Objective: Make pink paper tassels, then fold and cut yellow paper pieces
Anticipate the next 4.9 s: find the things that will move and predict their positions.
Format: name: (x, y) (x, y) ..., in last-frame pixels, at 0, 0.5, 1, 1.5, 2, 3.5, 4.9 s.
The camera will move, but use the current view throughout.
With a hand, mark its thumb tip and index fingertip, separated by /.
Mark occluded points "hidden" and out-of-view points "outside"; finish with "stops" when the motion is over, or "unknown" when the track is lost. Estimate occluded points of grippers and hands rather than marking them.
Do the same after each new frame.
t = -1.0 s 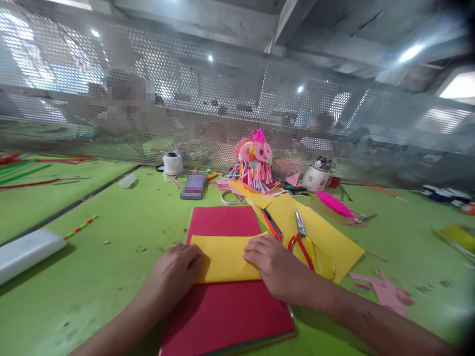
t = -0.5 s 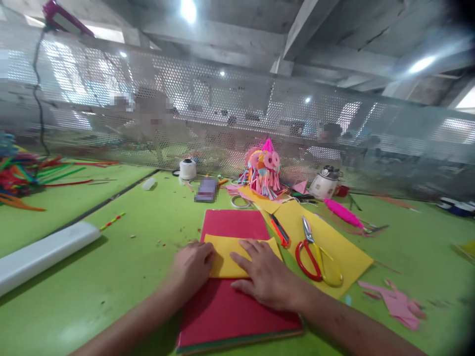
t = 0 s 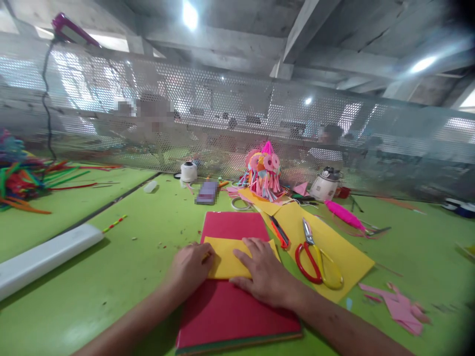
left hand: (209, 255)/(212, 257) (207, 252)/(208, 257) (257, 304)/(255, 285) (258, 309)/(251, 293) (257, 308)/(250, 297) (258, 304)/(251, 289) (249, 319)/(242, 293)
right hand: (231, 281)/(235, 251) (232, 283)/(235, 249) (253, 249)/(240, 238) (252, 253)/(240, 247) (248, 258)/(241, 248) (254, 304)/(246, 274) (277, 310)/(271, 281)

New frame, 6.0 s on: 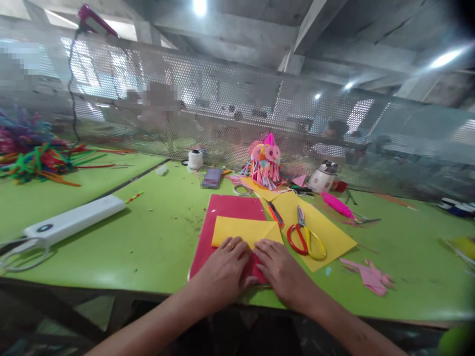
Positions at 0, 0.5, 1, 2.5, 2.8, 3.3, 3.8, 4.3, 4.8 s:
folded yellow paper: (246, 232) (246, 235) (247, 235) (251, 218) (247, 213) (254, 198) (261, 212) (238, 196) (238, 189)
left hand: (258, 281)/(253, 262) (217, 277)/(223, 246) (209, 270)/(217, 250) (237, 207)/(238, 207) (229, 201)/(230, 201) (223, 193)/(219, 177) (240, 214)/(251, 199) (231, 197)/(235, 193) (237, 201)/(247, 202)
right hand: (259, 265)/(250, 251) (258, 266)/(250, 252) (260, 267)/(252, 253) (266, 210)/(271, 220) (271, 211)/(272, 215) (276, 198)/(276, 202) (280, 193)/(273, 199) (265, 222)/(248, 207) (263, 210)/(259, 211)

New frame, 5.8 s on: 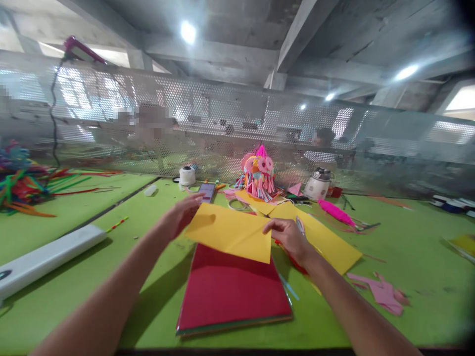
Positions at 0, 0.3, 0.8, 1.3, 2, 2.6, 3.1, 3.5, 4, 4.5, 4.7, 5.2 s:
folded yellow paper: (230, 232) (221, 263) (225, 252) (225, 258) (228, 261) (228, 258) (230, 265) stops
red and black utility knife: (271, 220) (271, 220) (275, 228) (281, 222) (301, 258) (313, 275) (317, 275) (320, 281) (319, 283) (316, 283) (313, 285) (307, 283)
left hand: (203, 199)/(206, 195) (233, 233)/(236, 232) (243, 248)/(247, 247) (235, 247)/(238, 246) (246, 251)/(256, 250) (253, 253)/(257, 246) (256, 261)/(260, 243) (256, 262)/(264, 248) stops
right hand: (270, 234)/(263, 233) (258, 248)/(251, 251) (275, 222)/(275, 224) (283, 229)/(284, 229) (308, 271)/(295, 268) (314, 278)/(300, 269) (317, 281)/(301, 269) (321, 285)/(304, 273) (319, 286)/(303, 273) (313, 286)/(298, 273) (311, 287)/(297, 275) (306, 286)/(291, 274)

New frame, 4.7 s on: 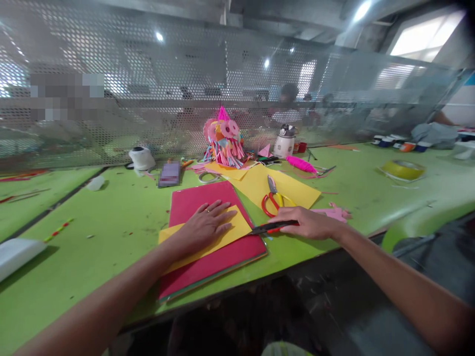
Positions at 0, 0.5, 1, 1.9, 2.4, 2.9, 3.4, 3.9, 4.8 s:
folded yellow paper: (206, 235) (206, 236) (206, 236) (217, 238) stops
red and black utility knife: (275, 226) (272, 226) (273, 226) (280, 217) (282, 218) (280, 220) stops
left hand: (231, 225)/(237, 212) (232, 227)/(237, 211) (232, 226)/(237, 211) (233, 225)/(242, 221) stops
right hand: (279, 229)/(267, 224) (274, 231)/(262, 225) (278, 229)/(266, 224) (285, 219)/(273, 218) (286, 221)/(274, 219) (283, 227)/(273, 220) stops

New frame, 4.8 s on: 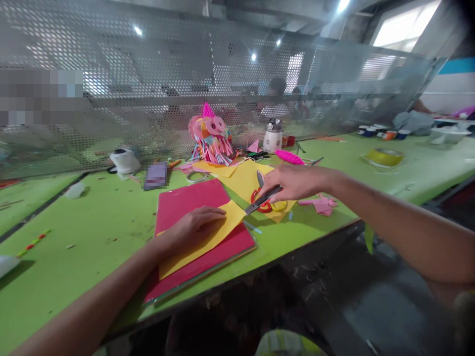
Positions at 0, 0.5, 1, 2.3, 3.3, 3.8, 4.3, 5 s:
folded yellow paper: (203, 236) (204, 237) (204, 237) (205, 244) (206, 244) (205, 245) (205, 245) (214, 238)
red and black utility knife: (260, 221) (259, 224) (252, 235) (256, 225) (246, 231) (230, 240) (206, 253) (192, 261)
left hand: (217, 226)/(227, 220) (217, 225)/(228, 218) (218, 226)/(230, 222) (219, 236)/(235, 227) (220, 236)/(236, 227) (220, 236)/(235, 227) (220, 237)/(236, 229) (227, 230)/(240, 220)

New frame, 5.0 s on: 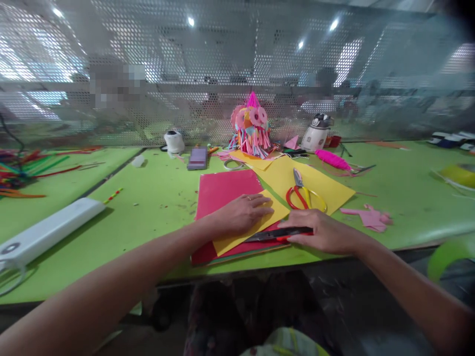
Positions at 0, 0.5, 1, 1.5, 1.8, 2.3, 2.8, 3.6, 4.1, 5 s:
folded yellow paper: (248, 222) (248, 221) (249, 221) (247, 221) (244, 216) (239, 219) (253, 196) stops
red and black utility knife: (281, 234) (278, 242) (252, 248) (258, 248) (287, 169) (259, 166) stops
left hand: (262, 218)/(275, 212) (264, 217)/(275, 212) (262, 219)/(275, 213) (263, 217)/(276, 211) (260, 207)/(259, 202) (252, 209)/(248, 193) (263, 222)/(252, 210) (250, 216)/(248, 218) (242, 205)/(240, 213) (244, 196)/(240, 194)
right hand: (289, 240)/(278, 231) (284, 244)/(273, 236) (275, 250)/(264, 244) (288, 248)/(273, 236) (290, 179)/(287, 174) (262, 187)/(263, 187) (272, 182)/(269, 179) (267, 206)/(254, 199) (268, 195)/(261, 184) (258, 195)/(255, 195)

